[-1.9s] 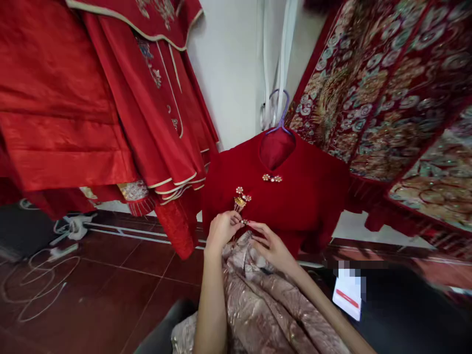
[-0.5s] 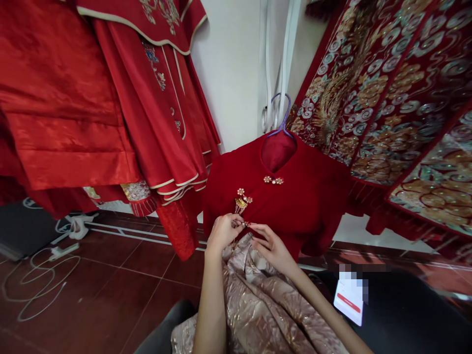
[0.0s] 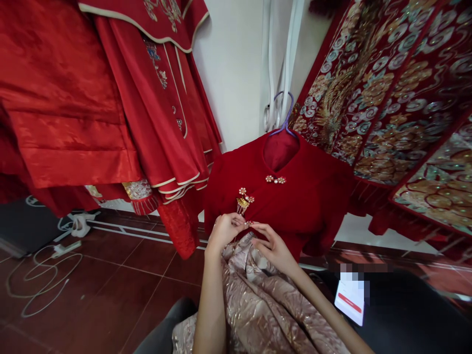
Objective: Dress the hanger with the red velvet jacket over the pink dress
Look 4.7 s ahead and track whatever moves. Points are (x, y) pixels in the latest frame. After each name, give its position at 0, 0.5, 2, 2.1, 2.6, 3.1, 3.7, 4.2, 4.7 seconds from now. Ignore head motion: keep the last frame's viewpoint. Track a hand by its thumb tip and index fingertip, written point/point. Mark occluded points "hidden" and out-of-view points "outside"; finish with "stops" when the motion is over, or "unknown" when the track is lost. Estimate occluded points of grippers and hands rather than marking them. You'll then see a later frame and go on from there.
red velvet jacket: (279, 199) (279, 198) (279, 197) (278, 197) (284, 197) (286, 195) (298, 194) (304, 196) (290, 161)
left hand: (248, 226)/(247, 223) (248, 225)/(245, 224) (260, 220)/(258, 220) (250, 204)/(251, 204) (248, 196)/(250, 196) (249, 192)/(254, 194) (278, 182)/(275, 180) (284, 181)/(281, 180) (237, 171)/(244, 153)
right hand: (254, 240)/(253, 228) (254, 240)/(253, 227) (265, 232)/(271, 225) (269, 229)/(274, 224) (269, 229)/(273, 223) (272, 231)/(276, 224) (303, 225)/(310, 228) (311, 182)/(313, 185) (311, 175)/(333, 146)

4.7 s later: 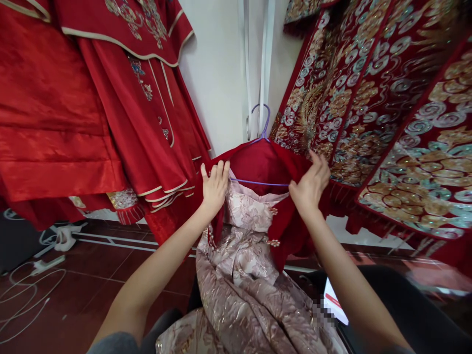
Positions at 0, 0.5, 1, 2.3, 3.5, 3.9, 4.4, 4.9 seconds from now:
red velvet jacket: (261, 169) (262, 171) (218, 234) stops
left hand: (222, 178)/(229, 161) (203, 167)/(205, 166) (219, 220)/(217, 213) (222, 198)/(223, 196) (234, 175)/(233, 174) (238, 177)/(238, 180) (196, 180)/(197, 182) (197, 175)/(200, 176)

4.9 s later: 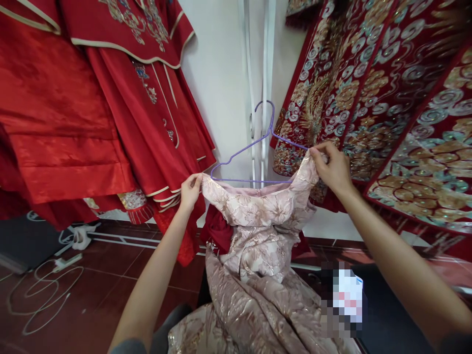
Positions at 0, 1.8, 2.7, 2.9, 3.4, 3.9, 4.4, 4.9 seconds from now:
red velvet jacket: (217, 231) (218, 220) (266, 176) (263, 176) (266, 174) (270, 169) (271, 166) (277, 183)
left hand: (201, 175)/(204, 175) (217, 194)/(215, 192) (210, 158)/(209, 157) (206, 159)/(203, 157) (201, 159)/(197, 158) (199, 151)/(196, 151) (213, 182)/(213, 179) (265, 191)/(265, 191)
right hand: (313, 151)/(312, 151) (294, 195)/(291, 194) (325, 166)/(316, 172) (325, 164)/(315, 168) (341, 143)/(343, 137) (358, 148)/(352, 140) (328, 180)/(323, 178) (276, 202)/(273, 196)

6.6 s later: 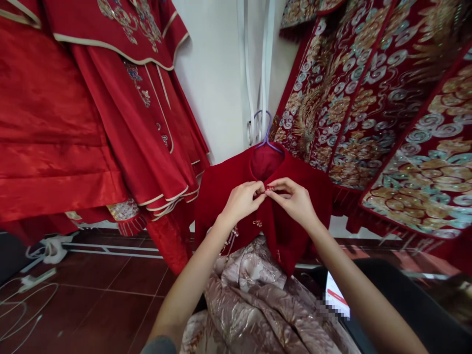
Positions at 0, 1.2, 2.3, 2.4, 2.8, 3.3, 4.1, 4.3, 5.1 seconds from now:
left hand: (265, 195)/(265, 198) (265, 186)/(272, 193) (241, 205)/(234, 207) (241, 205)/(232, 205) (237, 210)/(235, 207) (239, 214)/(235, 207) (241, 213)/(235, 206) (242, 214)/(237, 207) (238, 210)/(236, 208)
right hand: (268, 192)/(270, 187) (283, 233)/(281, 220) (241, 218)/(246, 211) (241, 217)/(246, 210) (246, 214)/(247, 210) (247, 211)/(245, 207) (247, 213)/(246, 210) (246, 213)/(245, 209) (243, 209)/(242, 207)

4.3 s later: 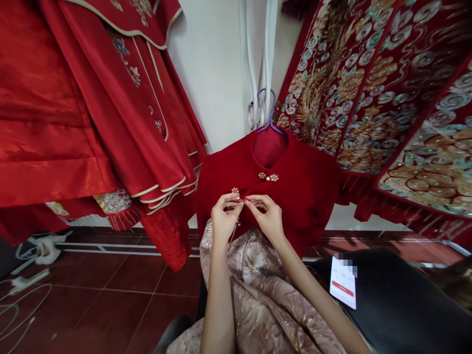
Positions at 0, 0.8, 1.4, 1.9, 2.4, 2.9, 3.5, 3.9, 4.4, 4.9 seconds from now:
left hand: (244, 203)/(239, 196) (240, 199)/(237, 197) (237, 197)/(236, 197) (240, 222)/(245, 219) (233, 224)/(237, 213) (235, 226)/(224, 209) (237, 226)/(238, 223) (240, 227)/(243, 222) (242, 225)/(242, 222) (236, 224)/(241, 222)
right hand: (249, 202)/(247, 199) (245, 198)/(244, 196) (245, 196)/(243, 193) (260, 230)/(257, 218) (257, 232)/(254, 228) (258, 231)/(255, 228) (255, 233)/(254, 228) (251, 226)/(248, 224) (246, 222)/(244, 220) (246, 221)/(244, 220)

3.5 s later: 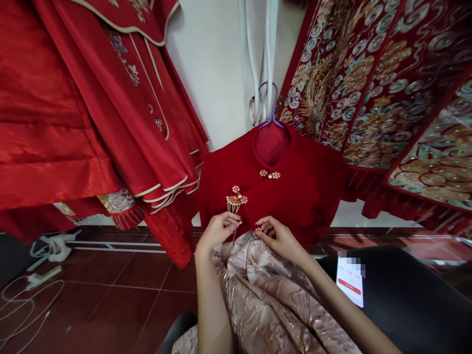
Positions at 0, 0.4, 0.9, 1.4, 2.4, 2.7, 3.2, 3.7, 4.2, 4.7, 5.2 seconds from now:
left hand: (240, 224)/(241, 221) (243, 225)/(246, 220) (246, 223)/(245, 220) (239, 222)/(245, 220) (241, 223)/(244, 220) (243, 223)/(245, 221) (244, 220)/(244, 221) (240, 204)/(241, 201) (241, 195)/(240, 191) (241, 193)/(244, 192) (235, 183)/(254, 183)
right hand: (258, 231)/(257, 226) (254, 224)/(252, 222) (249, 220)/(248, 218) (249, 219)/(247, 218) (255, 228)/(254, 222) (255, 229)/(253, 224) (255, 229)/(253, 224) (259, 229)/(258, 223) (262, 226)/(262, 225) stops

